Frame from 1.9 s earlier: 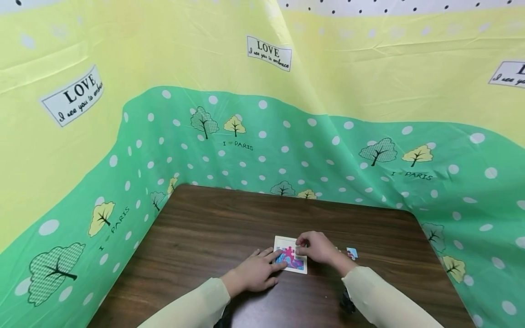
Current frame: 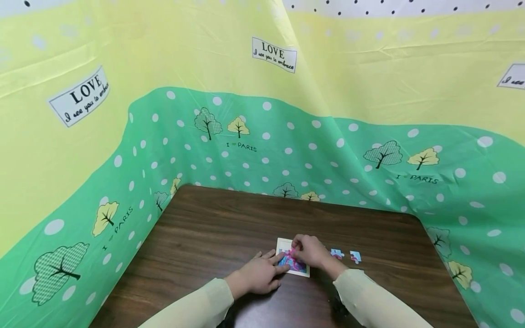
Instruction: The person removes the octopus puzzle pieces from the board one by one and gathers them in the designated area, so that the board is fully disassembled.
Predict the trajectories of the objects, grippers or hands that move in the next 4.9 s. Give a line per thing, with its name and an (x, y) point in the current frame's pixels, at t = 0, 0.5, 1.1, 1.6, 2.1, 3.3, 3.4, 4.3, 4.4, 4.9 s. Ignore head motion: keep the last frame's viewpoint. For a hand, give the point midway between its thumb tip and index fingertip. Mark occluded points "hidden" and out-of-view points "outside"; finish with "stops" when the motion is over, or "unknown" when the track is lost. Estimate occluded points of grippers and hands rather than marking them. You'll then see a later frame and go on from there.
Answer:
pink puzzle piece: (293, 252) (295, 252) (316, 255) (334, 263) (338, 270) stops
right hand: (301, 253) (304, 251) (326, 252) (344, 260) (348, 267) (335, 260) (325, 257) (294, 256) stops

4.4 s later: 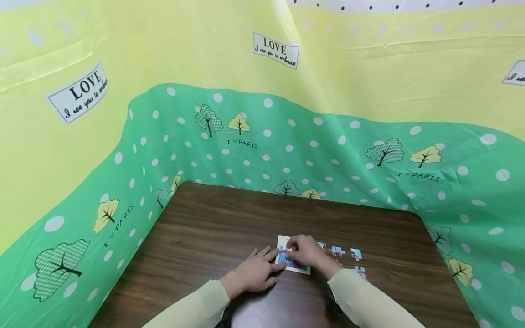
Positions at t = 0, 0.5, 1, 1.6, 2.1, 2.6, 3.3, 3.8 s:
light blue puzzle piece with red stripe: (283, 251) (283, 251) (284, 251) (283, 251) (289, 250) (306, 252) (321, 262) (321, 263)
right hand: (294, 254) (295, 254) (295, 253) (296, 252) (302, 249) (320, 252) (334, 263) (335, 264)

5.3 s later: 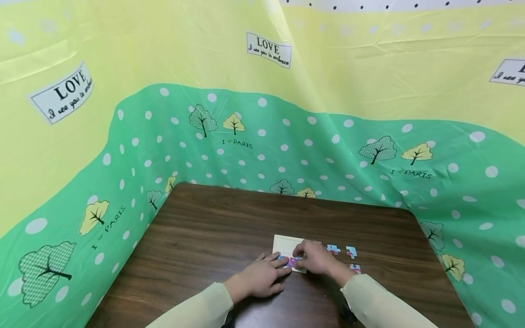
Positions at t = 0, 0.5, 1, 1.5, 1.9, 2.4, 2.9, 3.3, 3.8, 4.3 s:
purple and blue corner puzzle piece: (296, 262) (296, 261) (296, 262) (304, 263) (319, 264) (344, 274) (356, 283) (359, 285) stops
right hand: (303, 263) (304, 263) (306, 263) (311, 259) (327, 261) (353, 271) (364, 280) (368, 283) stops

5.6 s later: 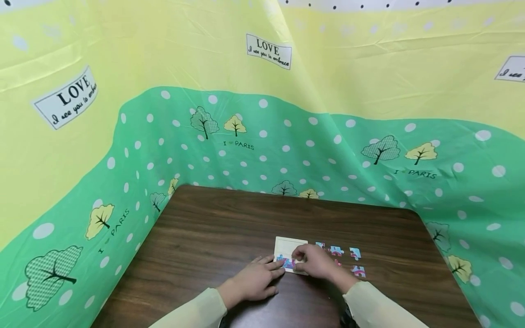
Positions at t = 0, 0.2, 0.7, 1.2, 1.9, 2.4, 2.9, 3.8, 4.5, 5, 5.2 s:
blue and purple edge puzzle piece: (290, 264) (289, 264) (289, 264) (289, 264) (294, 264) (319, 272) (336, 280) (340, 285) stops
right hand: (302, 266) (301, 267) (301, 267) (302, 267) (307, 265) (331, 273) (348, 282) (354, 287) (320, 269) (294, 259) (292, 260)

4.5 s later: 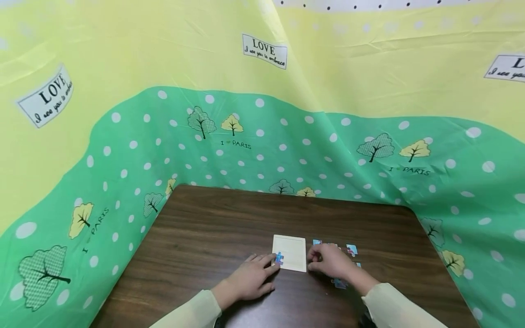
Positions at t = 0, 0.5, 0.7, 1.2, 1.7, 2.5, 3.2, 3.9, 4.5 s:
blue corner puzzle piece: (279, 259) (279, 259) (279, 258) (279, 258) (279, 258) (290, 260) (318, 273) (319, 277) (320, 277)
left hand: (286, 276) (285, 277) (285, 278) (284, 277) (284, 277) (285, 278) (284, 278) (284, 278) (280, 258)
right hand: (317, 266) (292, 256) (290, 257) (288, 259) (288, 260) (297, 256) (325, 270) (329, 273) (330, 253)

